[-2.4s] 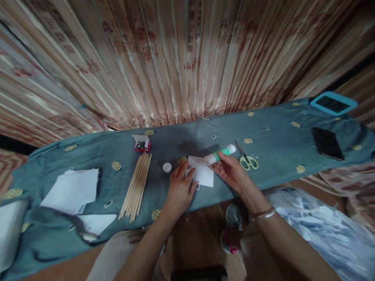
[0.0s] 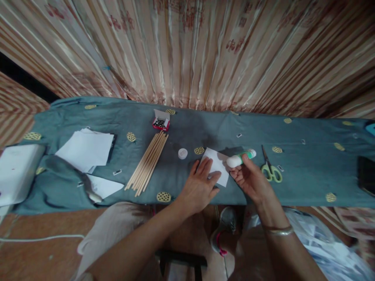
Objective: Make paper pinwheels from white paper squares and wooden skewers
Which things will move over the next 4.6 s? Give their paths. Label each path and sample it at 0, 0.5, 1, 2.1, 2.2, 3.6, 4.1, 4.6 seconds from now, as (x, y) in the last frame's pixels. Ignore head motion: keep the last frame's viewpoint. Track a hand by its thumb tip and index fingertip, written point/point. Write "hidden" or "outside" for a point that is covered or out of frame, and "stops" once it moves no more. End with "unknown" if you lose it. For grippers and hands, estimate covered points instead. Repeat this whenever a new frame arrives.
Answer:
green and white glue stick: (241, 158) (241, 156) (243, 158) (232, 156) (231, 156) (226, 156) (227, 158) (230, 160)
right hand: (242, 155)/(238, 160) (234, 161)/(235, 162) (231, 160)/(232, 160) (217, 165)/(226, 165) (216, 165)/(225, 164) (213, 167)/(222, 165) (214, 169)/(223, 167) (217, 171)/(225, 171)

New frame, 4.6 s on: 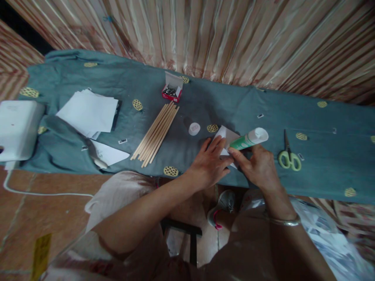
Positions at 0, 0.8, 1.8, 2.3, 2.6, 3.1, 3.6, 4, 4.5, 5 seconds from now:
green and white glue stick: (248, 140) (252, 141) (244, 134) (239, 131) (239, 134) (244, 141) (250, 144) (251, 142) (253, 138) (251, 135)
right hand: (231, 150)/(238, 152) (233, 150)/(237, 149) (231, 141)/(236, 142) (231, 139)/(234, 140) (230, 141)/(233, 141) (232, 148)/(236, 148) (234, 152)/(238, 150) (234, 151)/(238, 149) (234, 147)/(240, 150) (232, 144)/(238, 145)

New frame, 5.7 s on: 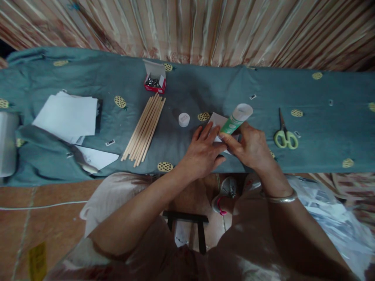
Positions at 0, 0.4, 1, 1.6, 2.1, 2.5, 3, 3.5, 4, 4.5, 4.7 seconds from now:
green and white glue stick: (236, 120) (238, 124) (257, 111) (272, 108) (260, 109) (254, 112) (253, 115) (237, 116) (185, 111) stops
white glue stick cap: (184, 119) (184, 119) (184, 119) (184, 122) (204, 115) (210, 120) (214, 119) (208, 124) (169, 119) (170, 122) (170, 122)
white paper square with diagonal cuts: (220, 132) (220, 132) (224, 132) (228, 133) (228, 133) (228, 133) (228, 133) (228, 133) (223, 134) stops
left hand: (222, 159)/(225, 150) (222, 159)/(225, 149) (222, 159)/(228, 147) (186, 125)/(191, 114) (205, 115)/(201, 111) (212, 122)/(206, 117) (215, 124)/(208, 117) (212, 134)/(206, 121) (179, 120)/(177, 113) (220, 150)/(220, 145) (220, 147)/(218, 146)
right hand: (221, 135)/(227, 132) (224, 137)/(230, 136) (234, 123)/(238, 124) (270, 103)/(260, 112) (261, 105)/(249, 112) (252, 112)/(245, 117) (246, 114)/(238, 118) (228, 116)/(222, 123) (235, 121)/(230, 123) (237, 142)/(227, 137) (238, 144)/(229, 138)

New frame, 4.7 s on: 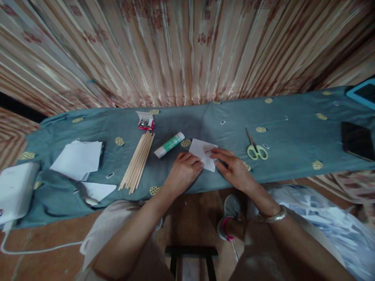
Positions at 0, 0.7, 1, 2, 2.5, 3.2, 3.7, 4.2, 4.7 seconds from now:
white paper square with diagonal cuts: (203, 155) (205, 164) stops
left hand: (202, 167)/(202, 166) (203, 178)/(205, 177) (204, 178)/(205, 178) (203, 177)/(205, 178) (202, 178)/(205, 178) (205, 179)/(209, 178) stops
right hand: (217, 162)/(209, 158) (221, 173)/(212, 172) (219, 168)/(208, 161) (219, 168)/(208, 163) (213, 174)/(211, 176) (211, 172)/(210, 173) (211, 173)/(210, 173) (211, 173)/(210, 173) (213, 174)/(204, 170)

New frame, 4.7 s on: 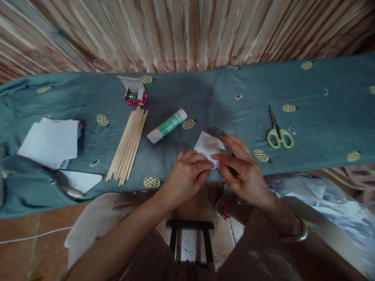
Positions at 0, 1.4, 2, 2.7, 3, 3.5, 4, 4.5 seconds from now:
left hand: (210, 170)/(216, 169) (201, 163)/(208, 160) (216, 171)/(214, 166) (214, 178)/(215, 176) (213, 179)/(215, 176) (216, 183)/(223, 175) (216, 182)/(219, 175) (215, 182)/(218, 176)
right hand: (221, 165)/(209, 161) (232, 153)/(222, 141) (231, 157)/(220, 150) (231, 170)/(229, 170) (229, 167)/(228, 167) (220, 163)/(219, 164) (219, 161)/(217, 162) (219, 161)/(216, 162)

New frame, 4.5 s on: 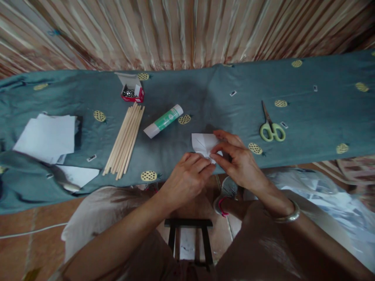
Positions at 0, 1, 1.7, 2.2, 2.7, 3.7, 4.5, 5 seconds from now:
left hand: (211, 174)/(214, 168) (212, 174)/(214, 170) (211, 174)/(212, 170) (213, 172)/(213, 168) (198, 159)/(204, 156) (206, 170)/(206, 170) (206, 174)/(206, 174) (207, 175)/(208, 173)
right hand: (214, 154)/(211, 155) (214, 157)/(207, 155) (216, 164)/(203, 153) (225, 142)/(217, 131) (222, 143)/(220, 134) (234, 160)/(221, 154) (221, 167)/(218, 164) (214, 159)/(212, 161)

